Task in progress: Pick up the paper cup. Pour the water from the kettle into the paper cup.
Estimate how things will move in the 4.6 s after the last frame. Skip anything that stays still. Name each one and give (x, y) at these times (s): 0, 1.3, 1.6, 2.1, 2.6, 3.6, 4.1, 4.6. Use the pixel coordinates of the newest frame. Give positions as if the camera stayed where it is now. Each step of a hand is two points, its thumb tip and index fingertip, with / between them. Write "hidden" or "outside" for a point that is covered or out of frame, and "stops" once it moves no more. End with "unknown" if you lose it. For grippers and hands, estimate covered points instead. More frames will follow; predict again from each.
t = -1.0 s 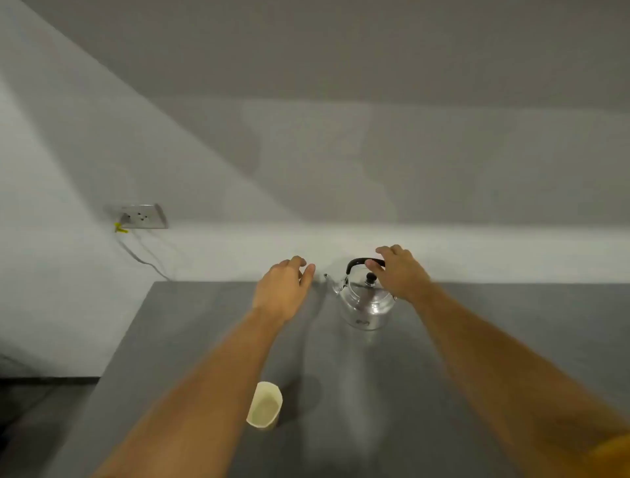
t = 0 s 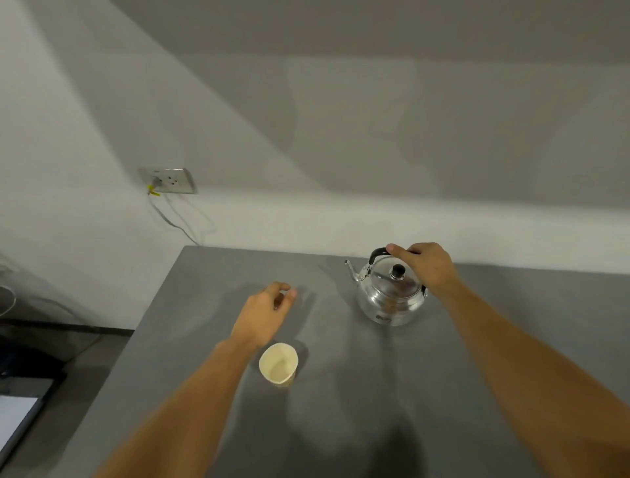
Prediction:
silver kettle with black handle: (391, 291) (349, 373) (346, 368) (349, 366) (352, 364) (355, 359) stops
left hand: (293, 292)/(290, 290) (298, 383)/(279, 354) (299, 381)/(278, 353) (302, 385)/(280, 357) stops
right hand: (389, 244)/(414, 269) (298, 332)/(339, 340) (291, 332)/(328, 338) (290, 334)/(326, 339) (288, 336)/(324, 340) (288, 338)/(318, 341) (286, 335)/(315, 338) (285, 335)/(312, 338)

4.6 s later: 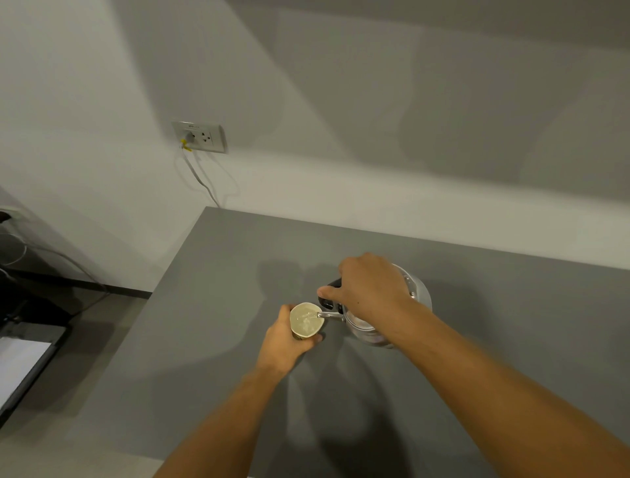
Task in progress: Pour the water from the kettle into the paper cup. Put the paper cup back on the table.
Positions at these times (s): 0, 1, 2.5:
silver kettle with black handle: (384, 309) (394, 329) (409, 238)
left hand: (325, 338)/(305, 313) (331, 336)/(309, 302) (344, 224)/(340, 233)
right hand: (322, 285)/(349, 289) (362, 282)/(399, 296) (425, 203)/(424, 215)

